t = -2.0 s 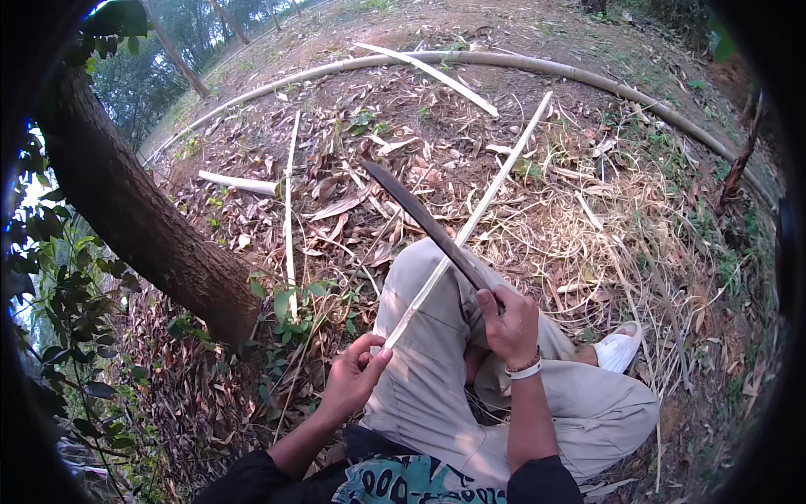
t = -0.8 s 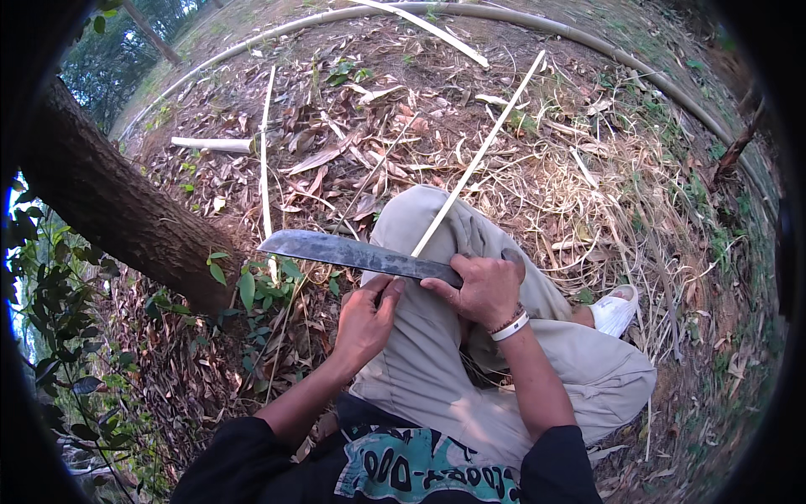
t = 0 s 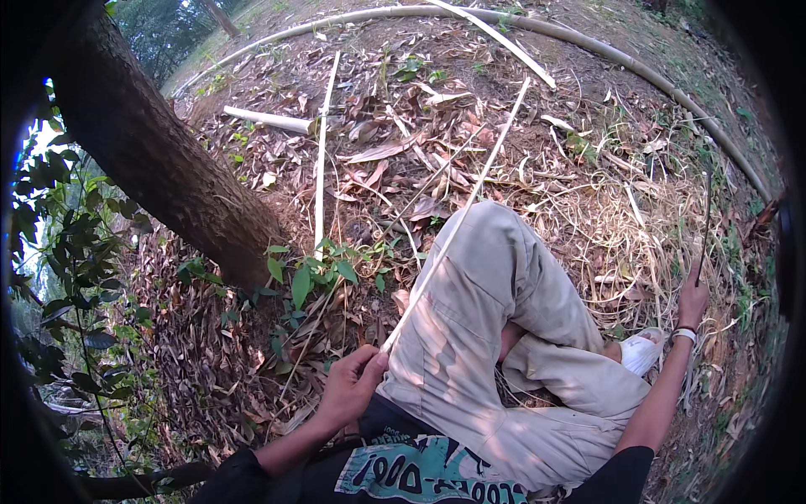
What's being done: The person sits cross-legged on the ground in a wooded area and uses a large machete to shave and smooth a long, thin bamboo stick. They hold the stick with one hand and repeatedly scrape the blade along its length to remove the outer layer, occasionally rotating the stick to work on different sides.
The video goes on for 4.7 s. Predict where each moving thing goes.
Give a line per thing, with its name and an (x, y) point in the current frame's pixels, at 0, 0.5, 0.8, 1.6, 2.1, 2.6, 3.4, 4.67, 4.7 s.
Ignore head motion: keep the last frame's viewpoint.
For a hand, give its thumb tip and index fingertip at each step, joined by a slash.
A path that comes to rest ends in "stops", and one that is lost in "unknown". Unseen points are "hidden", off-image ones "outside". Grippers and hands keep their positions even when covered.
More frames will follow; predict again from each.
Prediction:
large dark machete: (703, 246) (444, 256) (439, 263) (458, 251) (483, 236) (694, 265) (597, 252) (593, 258) (598, 253)
long thin bamboo stick: (435, 265) (486, 249) (480, 253) (456, 274) (445, 294) (485, 222) (565, 275) (557, 288) (556, 288)
left hand: (391, 359)/(393, 368) (464, 286)/(460, 299) (449, 304)/(440, 314) (429, 321)/(420, 330) (369, 390)/(368, 393) (389, 335)/(392, 338) (544, 284)/(541, 296) (554, 286)/(551, 299) (553, 286)/(550, 299)
right hand: (689, 254)/(679, 287) (486, 288)/(521, 295) (479, 279)/(516, 291) (487, 279)/(521, 295) (516, 269)/(544, 279) (680, 263)/(667, 285) (598, 284)/(603, 292) (603, 280)/(607, 298) (606, 276)/(609, 294)

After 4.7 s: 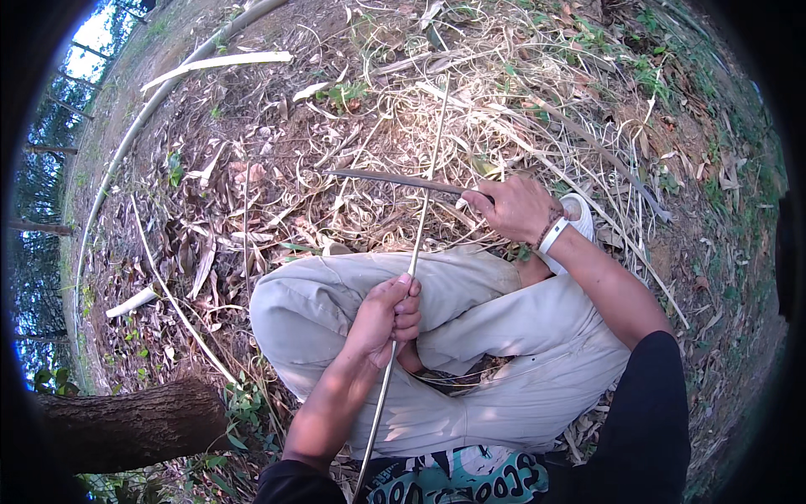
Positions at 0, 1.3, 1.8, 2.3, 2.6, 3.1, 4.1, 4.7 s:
large dark machete: (437, 186) (416, 230) (454, 167) (466, 153) (473, 141) (432, 185) (434, 185) (430, 195)
long thin bamboo stick: (411, 275) (405, 273) (403, 287) (386, 311) (383, 325) (405, 283) (406, 278) (400, 273)
left hand: (406, 275)/(412, 292) (401, 280)/(407, 298) (393, 298)/(397, 319) (360, 365)/(364, 386) (351, 398)/(356, 418) (400, 294)/(407, 311) (409, 261)/(411, 280) (403, 276)/(403, 297)
right hand: (463, 205)/(488, 213) (453, 226)/(481, 228) (471, 183)/(490, 193) (476, 174)/(496, 190) (480, 165)/(499, 180) (462, 205)/(483, 219) (461, 203)/(483, 206) (464, 210)/(488, 211)

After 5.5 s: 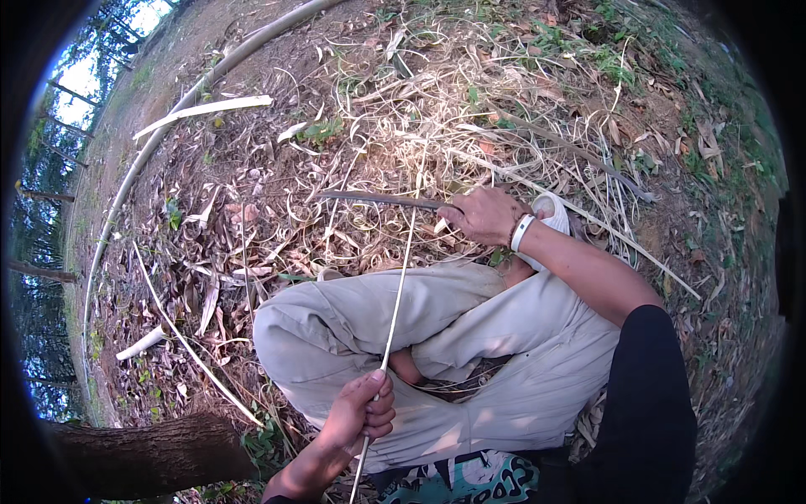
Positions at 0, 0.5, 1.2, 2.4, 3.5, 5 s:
large dark machete: (422, 203) (445, 176) (409, 230) (418, 262) (428, 178) (386, 281)
long thin bamboo stick: (393, 325) (377, 342) (405, 290) (411, 287) (388, 307) (398, 312)
left hand: (377, 369)/(377, 392) (358, 385)/(364, 408) (398, 283)/(416, 296) (413, 286)/(410, 297) (392, 327)/(387, 336) (395, 280)/(406, 289)
right hand: (444, 219)/(467, 220) (453, 193)/(477, 204) (442, 249)/(466, 244) (448, 248)/(473, 247) (453, 190)/(477, 199) (424, 281)/(448, 272)

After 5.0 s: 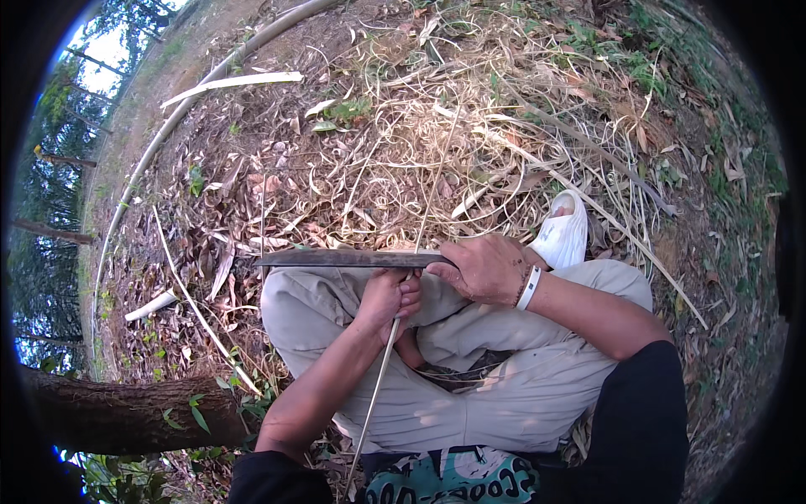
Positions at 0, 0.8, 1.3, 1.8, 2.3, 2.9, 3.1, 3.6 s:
large dark machete: (397, 260) (396, 247) (408, 209) (403, 213) (424, 209) (434, 186) (416, 247) (456, 160)
long thin bamboo stick: (405, 292) (407, 289) (404, 298) (411, 283) (409, 287) (400, 284) (385, 290) (367, 293)
left hand: (406, 260)/(416, 270) (406, 251)/(417, 265) (415, 247)/(419, 260) (416, 242)/(421, 263) (415, 245)/(419, 264) (398, 270)/(401, 290) (380, 297)/(383, 320) (350, 340)/(354, 366)
right hand: (434, 263)/(459, 257) (443, 244)/(470, 246) (450, 229)/(474, 233) (442, 236)/(465, 238) (452, 226)/(477, 227) (462, 202)/(485, 205) (458, 227)/(480, 224) (473, 178)/(493, 188)

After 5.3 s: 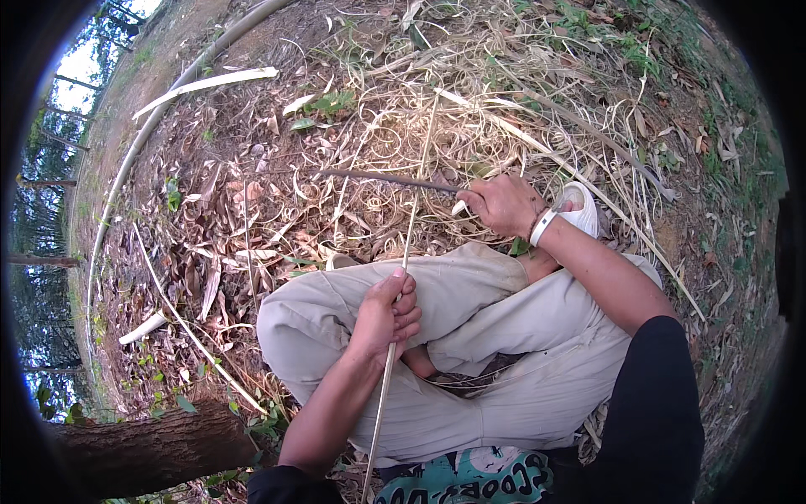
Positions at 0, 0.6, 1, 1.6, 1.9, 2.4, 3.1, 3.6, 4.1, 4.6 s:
large dark machete: (428, 185) (446, 158) (435, 159) (438, 175) (431, 186) (454, 160) (478, 139) (471, 109) (411, 232) (424, 183)
long thin bamboo stick: (402, 287) (399, 284) (392, 281) (384, 300) (376, 306) (385, 314) (384, 314) (403, 305) (406, 280) (411, 276)
left hand: (400, 263)/(405, 287) (400, 268)/(404, 292) (385, 281)/(392, 307) (369, 325)/(374, 351) (364, 343)/(370, 369) (363, 366)/(368, 393) (363, 389)/(367, 416) (400, 312)/(408, 336) (414, 229)/(417, 236) (414, 232)/(420, 250)
right hand: (456, 202)/(481, 205) (461, 195)/(483, 194) (463, 178)/(486, 183) (464, 188)/(489, 188) (465, 178)/(490, 184) (469, 170)/(497, 179) (487, 150)/(508, 163) (492, 130)/(513, 149) (447, 240)/(472, 237) (453, 205)/(476, 210)

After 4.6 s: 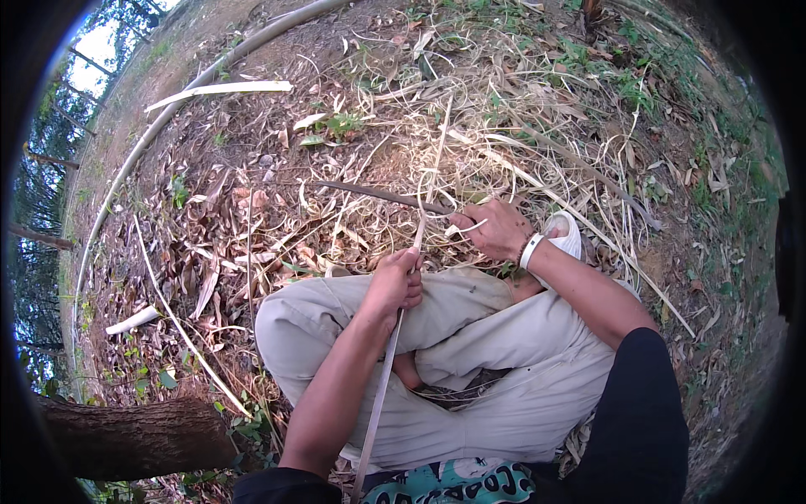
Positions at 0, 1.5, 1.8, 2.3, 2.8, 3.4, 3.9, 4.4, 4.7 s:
large dark machete: (426, 205) (494, 164) (423, 240) (416, 218) (400, 261) (430, 212) (464, 146) (491, 167) (426, 243)
long thin bamboo stick: (407, 290) (339, 301) (374, 337) (391, 316) (389, 305) (389, 299) (388, 308) (387, 300) (383, 308)
left hand: (413, 249)/(417, 266) (367, 249)/(361, 279) (375, 338)/(378, 360) (391, 314)/(394, 336) (389, 300)/(393, 320) (390, 301)/(392, 322) (384, 303)/(386, 327) (379, 298)/(384, 327) (378, 298)/(383, 325)
right hand: (450, 227)/(471, 235) (502, 177)/(506, 170) (465, 253)/(478, 245) (441, 240)/(462, 240) (444, 251)/(465, 250) (466, 209)/(484, 214) (482, 169)/(498, 175) (495, 199)/(499, 187) (475, 255)/(474, 238)

